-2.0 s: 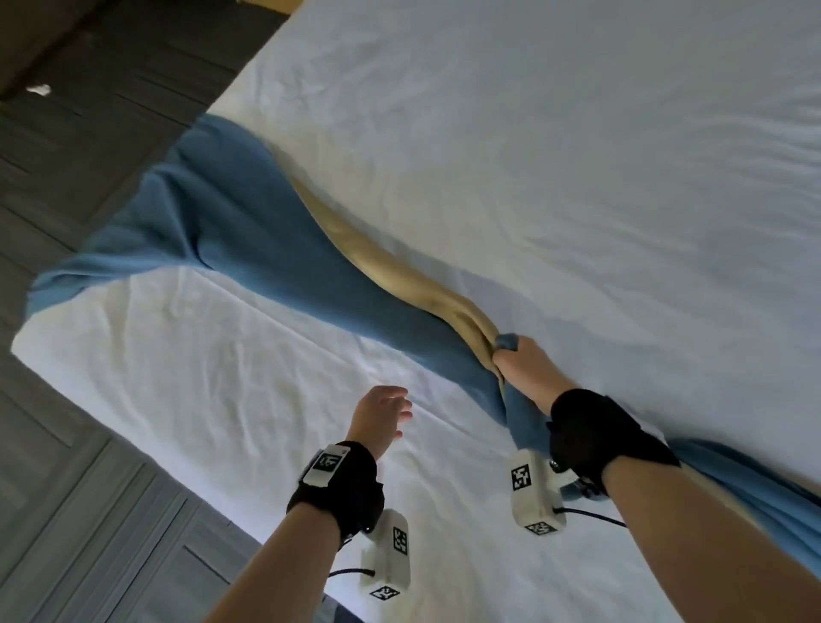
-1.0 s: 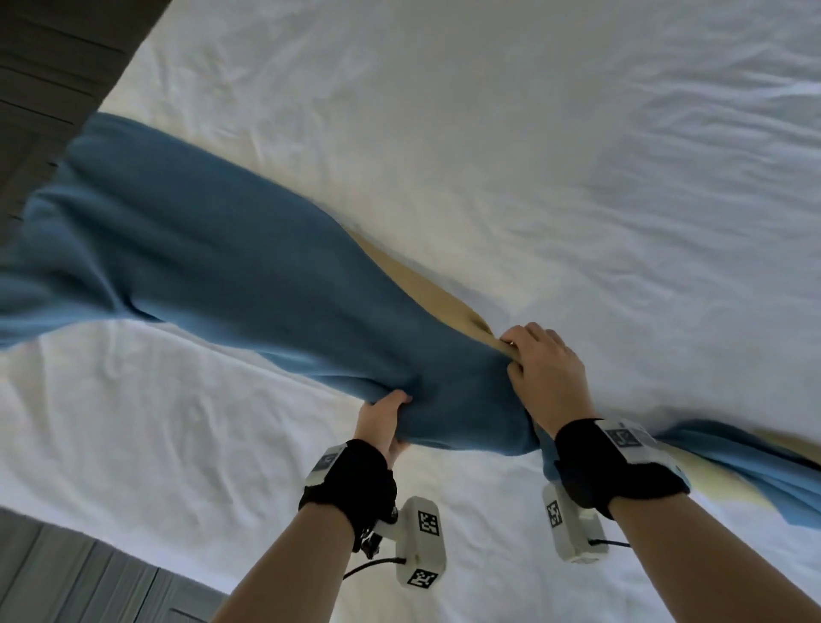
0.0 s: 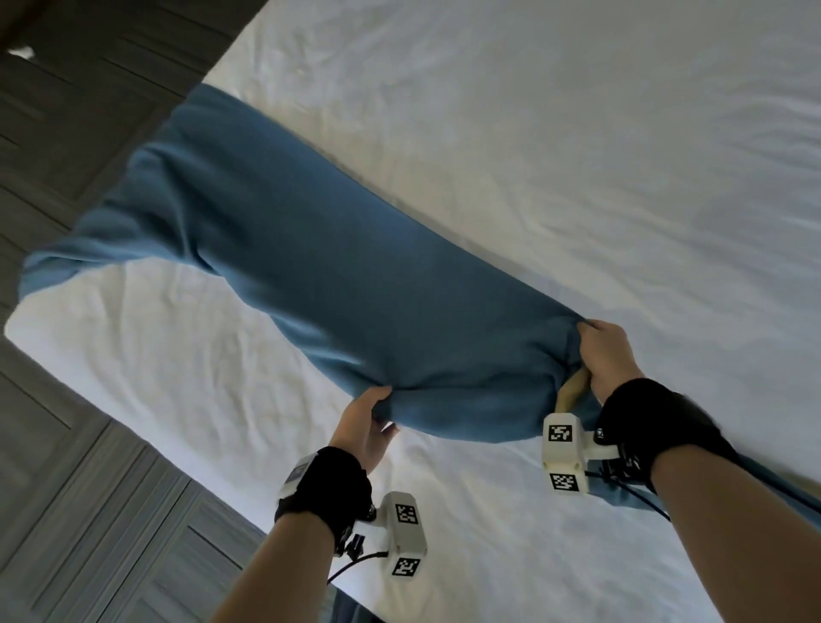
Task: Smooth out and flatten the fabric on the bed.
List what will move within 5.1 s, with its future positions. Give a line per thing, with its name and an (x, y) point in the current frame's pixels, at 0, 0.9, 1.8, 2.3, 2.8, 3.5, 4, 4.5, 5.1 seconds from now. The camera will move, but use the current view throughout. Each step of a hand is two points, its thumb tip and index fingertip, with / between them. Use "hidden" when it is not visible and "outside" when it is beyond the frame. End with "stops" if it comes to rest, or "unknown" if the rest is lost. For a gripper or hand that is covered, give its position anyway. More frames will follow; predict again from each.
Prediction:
blue and tan cloth bed runner: (455, 353) (436, 369) (397, 381) (366, 389) (376, 391) (430, 403) (574, 426) (639, 464) (714, 514)
left hand: (392, 389)/(393, 375) (325, 425)/(319, 428) (246, 407)/(256, 400) (239, 474)/(249, 450) (223, 515)/(244, 520) (466, 482)/(481, 469) (586, 536)/(615, 453) (617, 460)/(638, 428) (696, 481)/(670, 450)
right hand: (578, 332)/(565, 339) (600, 352)/(584, 336) (422, 418)/(429, 427) (427, 441)/(433, 416) (431, 451)/(430, 408) (619, 503)/(614, 447) (745, 583)/(774, 510) outside outside

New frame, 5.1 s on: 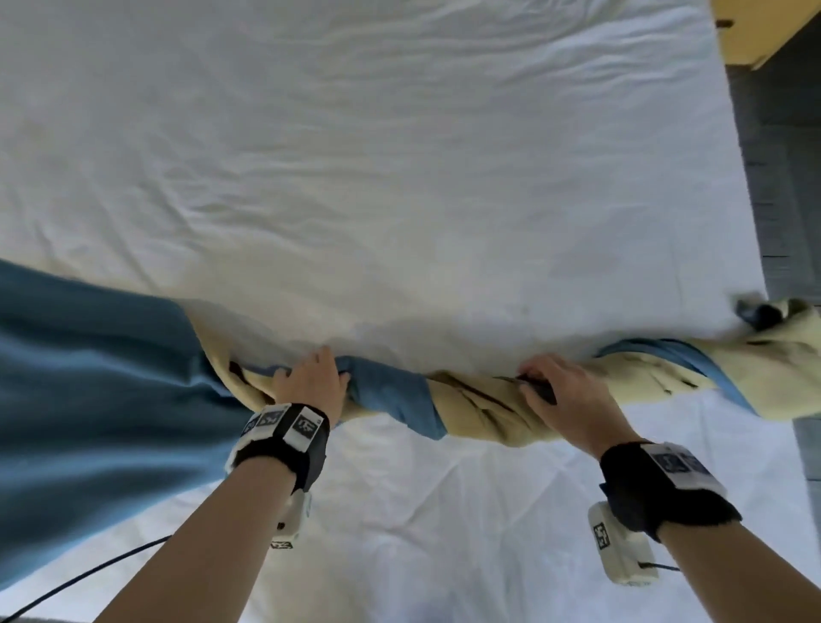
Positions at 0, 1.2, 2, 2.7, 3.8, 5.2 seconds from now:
blue and tan cloth bed runner: (366, 385) (423, 404) (482, 427) (463, 411) (355, 394) (342, 388)
left hand: (344, 367)/(329, 352) (504, 444)/(489, 398) (581, 386)/(586, 395) (552, 427)/(548, 383) (438, 392)/(456, 363) (441, 372)/(451, 362)
right hand: (526, 390)/(521, 377) (690, 402)/(685, 348) (813, 436)/(809, 445) (729, 400)/(719, 380) (585, 356)/(587, 352) (503, 418)/(504, 364)

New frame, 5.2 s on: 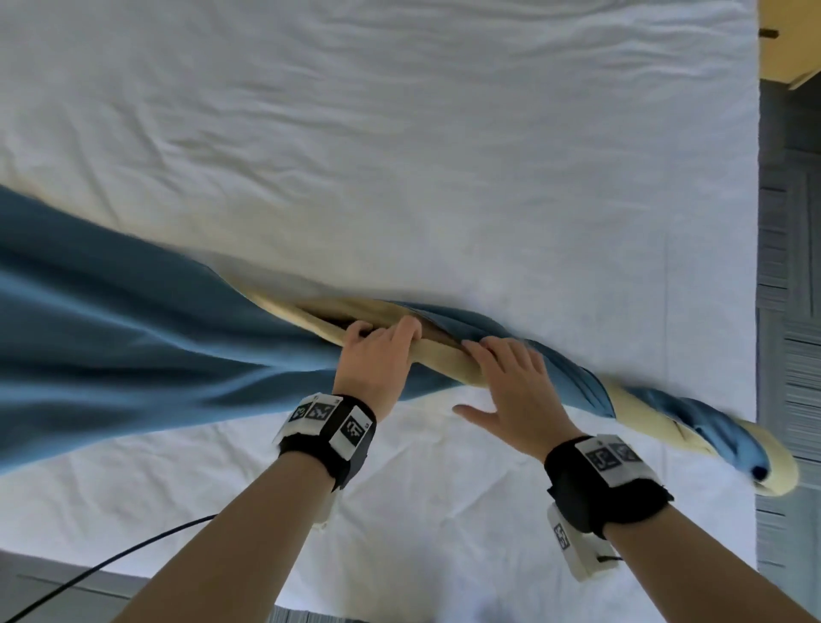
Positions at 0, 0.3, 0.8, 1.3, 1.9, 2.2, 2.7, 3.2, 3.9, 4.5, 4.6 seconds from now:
blue and tan cloth bed runner: (295, 353) (291, 350) (279, 346) (307, 355) (302, 407) (304, 406) (326, 384) (407, 395) (489, 420) (518, 419) (517, 419)
left hand: (401, 351)/(413, 342) (414, 331)/(421, 319) (405, 386)/(381, 418) (454, 402)/(452, 376) (480, 477)/(474, 473) (479, 487)/(479, 499) (472, 499)/(458, 487) (561, 489)/(518, 464) (707, 459)/(678, 440) (713, 445)/(700, 443) (714, 448)/(703, 448)
right hand: (458, 407)/(470, 353) (506, 362)/(496, 354) (511, 350)/(510, 366) (515, 365)/(512, 364) (544, 437)/(554, 441) (576, 389)/(577, 394) (605, 415)/(606, 423) (689, 463)/(678, 435) (762, 465)/(755, 444) (767, 480)/(747, 445) (765, 466)/(756, 451)

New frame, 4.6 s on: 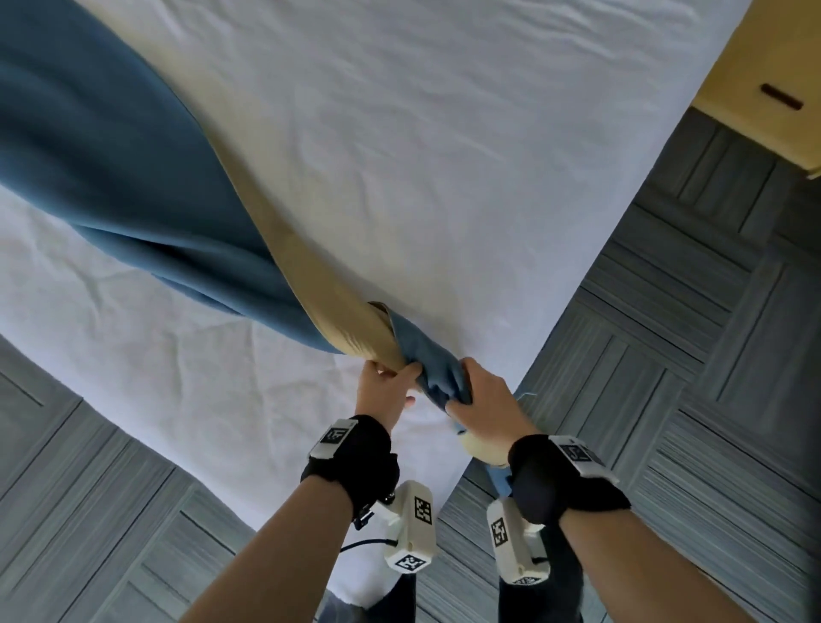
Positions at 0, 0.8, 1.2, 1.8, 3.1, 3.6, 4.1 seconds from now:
blue and tan cloth bed runner: (192, 212) (221, 237) (213, 244) (224, 257) (292, 297) (306, 251) (343, 235)
left hand: (416, 365)/(407, 361) (443, 402)/(424, 393) (458, 387)/(432, 384) (447, 405)/(429, 397) (412, 466)/(419, 507) (575, 394)/(558, 373) (491, 413)/(470, 399)
right hand: (448, 396)/(450, 382) (473, 385)/(477, 367) (462, 410)/(463, 369) (488, 362)/(470, 354) (588, 262)/(566, 253) (524, 363)/(509, 355) (556, 267)/(544, 253)

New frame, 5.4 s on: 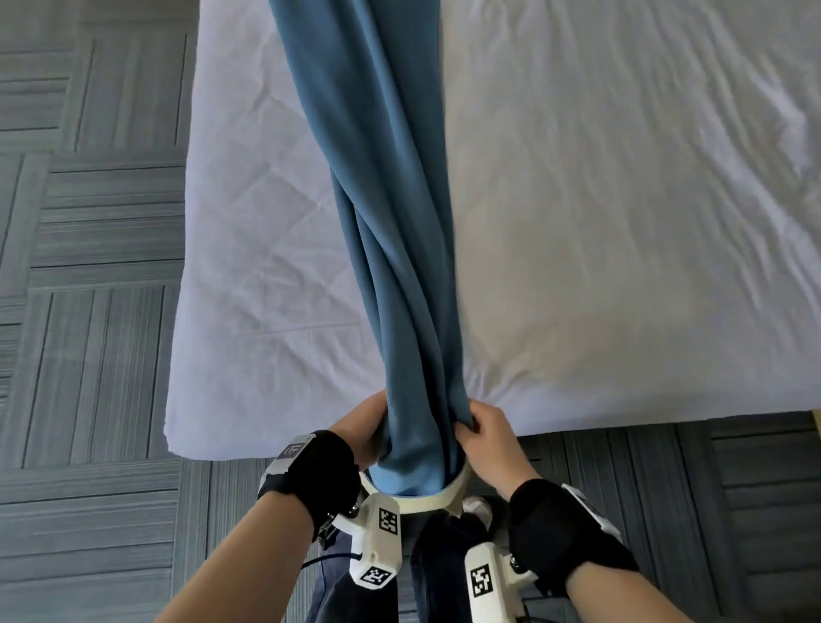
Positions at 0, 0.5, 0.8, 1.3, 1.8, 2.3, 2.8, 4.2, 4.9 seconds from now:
blue and tan cloth bed runner: (398, 206) (400, 217) (425, 231) (425, 253) (410, 252) (419, 259) (408, 260) (393, 211) (400, 205)
left hand: (405, 391)/(426, 404) (379, 405)/(376, 401) (364, 411)/(355, 396) (271, 435)/(248, 437) (302, 417)/(308, 406) (257, 389)/(259, 392) (227, 442)/(217, 461) (254, 271)/(261, 268) (210, 268)/(190, 261)
right hand: (458, 423)/(443, 412) (547, 396)/(536, 388) (616, 391)/(606, 388) (633, 390)/(620, 389) (572, 410)/(561, 425) (625, 393)/(617, 410) (627, 400)/(621, 416) (539, 267)/(541, 284) (582, 233)/(592, 228)

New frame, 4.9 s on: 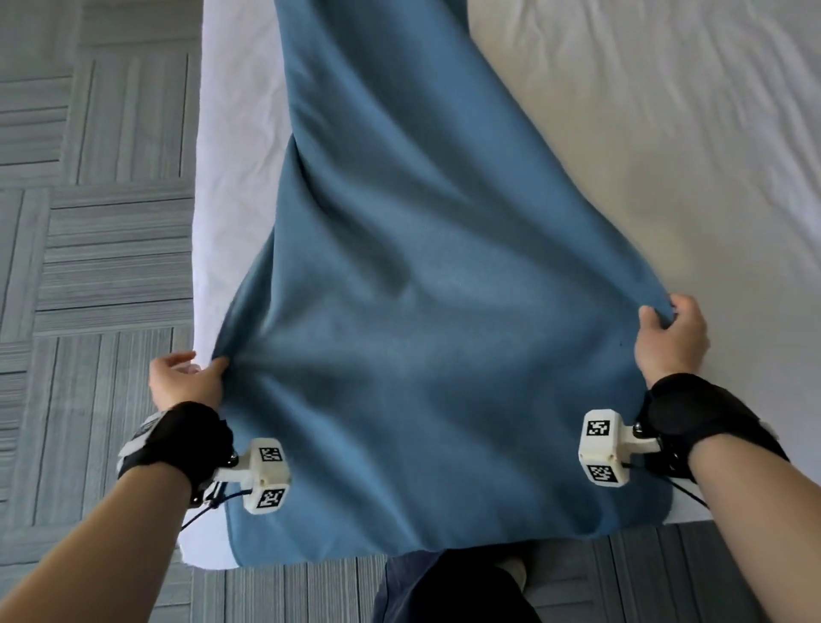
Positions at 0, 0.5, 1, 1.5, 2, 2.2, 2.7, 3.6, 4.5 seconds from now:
blue and tan cloth bed runner: (436, 283) (442, 288) (435, 294) (411, 283) (401, 251) (397, 245) (393, 178) (352, 85) outside
left hand: (223, 358)/(199, 351) (267, 432)/(250, 429) (252, 532)/(231, 525) (266, 341)/(266, 338) (226, 290)/(217, 294) (232, 291)/(226, 290) (275, 171)/(287, 158) (217, 113)/(205, 101) outside
right hand: (648, 313)/(658, 304) (546, 426)/(526, 373) (546, 439)/(533, 387) (419, 397)/(422, 354) (351, 406)/(362, 356) (350, 403)/(361, 355) (335, 300)/(367, 279) (299, 185)/(321, 152) (268, 71)/(292, 52)

